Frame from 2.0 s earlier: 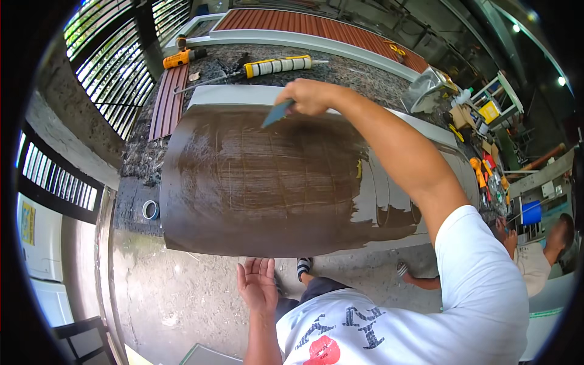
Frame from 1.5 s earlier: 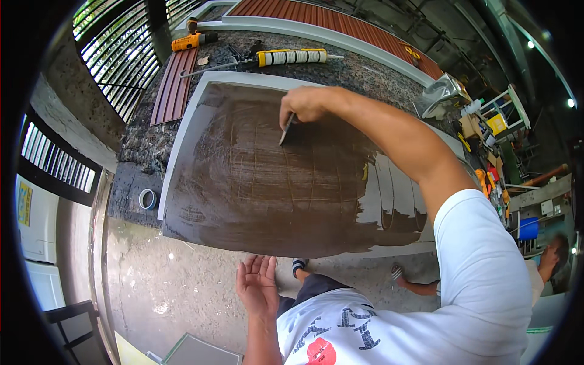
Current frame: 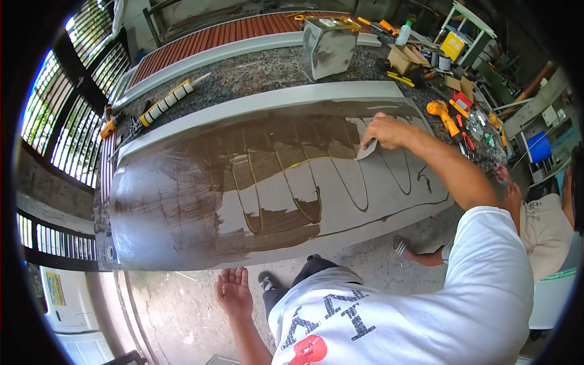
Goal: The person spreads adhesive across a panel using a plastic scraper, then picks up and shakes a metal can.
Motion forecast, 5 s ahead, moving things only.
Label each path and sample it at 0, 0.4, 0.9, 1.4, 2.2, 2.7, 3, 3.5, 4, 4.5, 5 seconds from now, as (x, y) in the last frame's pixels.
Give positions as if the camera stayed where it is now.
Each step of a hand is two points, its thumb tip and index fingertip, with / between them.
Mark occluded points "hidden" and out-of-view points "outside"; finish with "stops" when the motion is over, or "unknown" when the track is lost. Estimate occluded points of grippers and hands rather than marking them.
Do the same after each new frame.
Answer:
blue and grey plastic scraper: (367, 149) (383, 131) (375, 150) (277, 148) (306, 115) (260, 135) (217, 170) (255, 225) (342, 175) (213, 189) (301, 177)
large brown laminate sheet: (265, 182) (260, 184) (241, 196) (217, 203) (201, 203) (199, 199) (195, 204) (230, 205) (257, 193) (224, 197) (231, 193)
left hand: (219, 278)/(227, 269) (219, 275)/(227, 268) (218, 277)/(225, 272) (217, 277)/(227, 274) (216, 273)/(228, 267) (216, 276)/(229, 272) (215, 278)/(229, 274) (209, 283)/(223, 271) (207, 283)/(220, 268) (217, 280)/(226, 268) (213, 285)/(224, 272)
right hand: (381, 140)/(368, 146) (394, 134)/(387, 132) (370, 142)/(374, 142) (265, 137)/(272, 135) (302, 116)/(306, 111) (253, 129)/(260, 127) (227, 172)/(228, 173) (267, 208)/(256, 220) (359, 165)/(340, 176) (224, 171)/(214, 183) (319, 173)/(304, 182)

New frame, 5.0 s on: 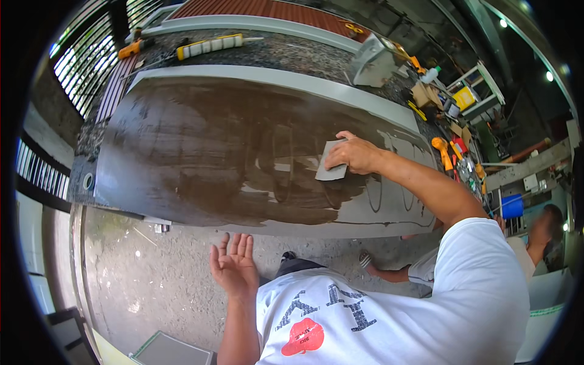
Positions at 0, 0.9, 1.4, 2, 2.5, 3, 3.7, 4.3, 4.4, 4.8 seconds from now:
blue and grey plastic scraper: (330, 162) (398, 135) (372, 123) (371, 113) (340, 111) (267, 88) (398, 172) (440, 161) (437, 162) (397, 134)
large brown laminate sheet: (265, 153) (285, 158) (275, 162) (262, 161) (256, 158) (251, 160) (301, 162) stops
left hand: (214, 247)/(227, 235) (201, 239)/(217, 228) (197, 245)/(224, 235) (200, 242)/(225, 233) (201, 243)/(225, 234) (203, 243)/(226, 234) (193, 237)/(218, 228) (200, 233)/(217, 228) (208, 233)/(225, 230) (216, 238)/(239, 236)
right hand: (348, 164)/(332, 167) (401, 128)/(401, 129) (368, 114)/(369, 116) (370, 105)/(371, 106) (339, 99)/(338, 104) (261, 81)/(258, 83) (409, 174)/(397, 171) (442, 156)/(440, 153) (436, 154)/(434, 151) (389, 141)/(387, 141)

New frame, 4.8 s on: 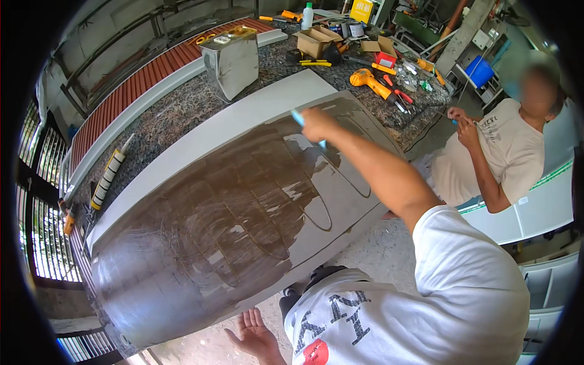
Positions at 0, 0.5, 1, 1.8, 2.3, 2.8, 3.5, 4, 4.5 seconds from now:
blue and grey plastic scraper: (301, 121) (245, 142) (423, 169) (411, 148) (403, 142) (386, 137) (369, 151) (355, 156) (337, 166)
large brown laminate sheet: (242, 214) (238, 211) (242, 201) (216, 183) (215, 179) (216, 184) (208, 186) stops
left hand: (224, 332)/(240, 314) (217, 322)/(234, 309) (205, 320)/(217, 308) (222, 317)/(233, 304) (222, 314)/(229, 303) (225, 317)/(235, 305) (249, 333)/(258, 336) (251, 358)/(255, 359) (236, 351)/(240, 351)
right hand: (297, 138)/(297, 136) (267, 151)/(262, 146) (427, 167)/(419, 165) (423, 145)/(415, 144) (407, 140)/(409, 139) (392, 149)/(393, 146) (376, 160)/(376, 154) (362, 168)/(362, 164) (349, 181)/(350, 179)

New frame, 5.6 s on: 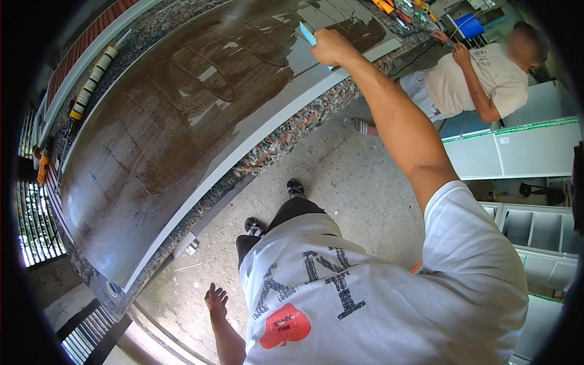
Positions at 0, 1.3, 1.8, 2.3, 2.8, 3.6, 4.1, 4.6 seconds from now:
blue and grey plastic scraper: (308, 36) (218, 83) (198, 104) (247, 29) (168, 123) (172, 89) (158, 149) (173, 182)
left hand: (210, 284)/(216, 285) (218, 287)/(223, 287) (216, 286)/(221, 285) (192, 283)/(197, 278) (255, 280)/(260, 278) (289, 286)/(292, 282) (351, 274)/(354, 271) (346, 258)/(347, 255)
right hand: (320, 49)/(321, 51) (238, 105)/(243, 103) (201, 105)/(205, 99) (261, 35)/(254, 34) (185, 117)/(182, 115) (183, 87)/(184, 84) (173, 138)/(174, 136) (179, 159)/(178, 159)

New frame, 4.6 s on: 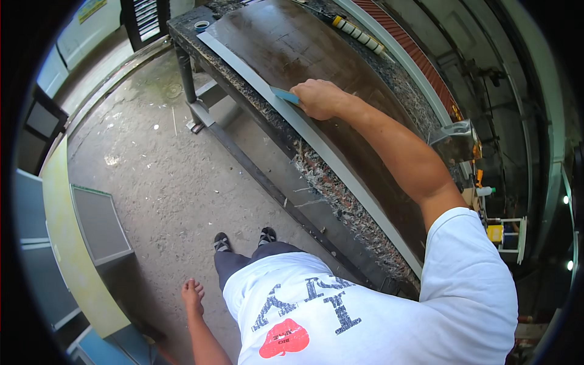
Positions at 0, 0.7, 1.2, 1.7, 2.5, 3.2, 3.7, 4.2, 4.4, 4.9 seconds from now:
blue and grey plastic scraper: (287, 96) (317, 97) (323, 111) (327, 76) (309, 99) (309, 96) (317, 100) (296, 84) (301, 88) (303, 71)
left hand: (190, 280)/(193, 282) (223, 306)/(226, 306) (233, 319)/(235, 319) (236, 315)/(238, 315) (240, 315)/(243, 315) (235, 316)/(238, 316) (231, 313)/(233, 313) (229, 313)/(232, 312) (231, 311)/(234, 311) (236, 314)/(238, 314)
right hand: (305, 101)/(304, 101) (326, 86)/(313, 91) (326, 96)/(317, 102) (350, 73)/(337, 73) (326, 90)/(311, 93) (323, 83)/(307, 87) (324, 85)/(311, 90) (305, 71)/(294, 77) (312, 76)/(302, 84) (318, 57)/(304, 66)

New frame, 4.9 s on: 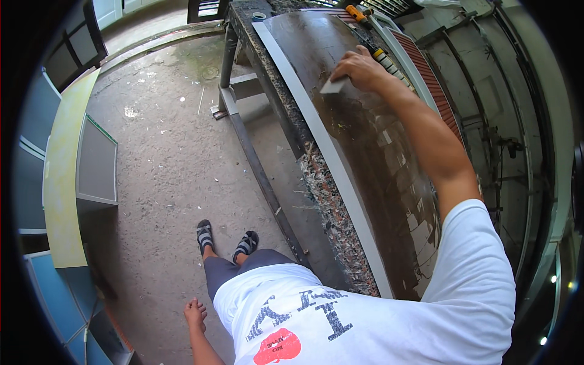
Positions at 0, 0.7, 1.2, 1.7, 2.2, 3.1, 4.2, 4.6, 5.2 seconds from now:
blue and grey plastic scraper: (334, 84) (337, 119) (364, 155) (361, 133) (349, 134) (347, 133) (352, 135) (357, 156) (396, 157)
left hand: (193, 299)/(195, 300) (187, 294)/(189, 295) (191, 294)/(193, 295) (181, 290)/(184, 292) (171, 280)/(174, 281) (181, 298)/(183, 299) (175, 274)/(178, 276) (169, 265)/(171, 268) (189, 228)/(193, 230)
right hand: (352, 75)/(336, 80) (353, 113)/(341, 115) (373, 141)/(360, 140) (371, 130)/(359, 132) (361, 131)/(348, 135) (359, 127)/(347, 132) (369, 136)/(357, 133) (367, 159)/(358, 154) (410, 168)/(398, 156)

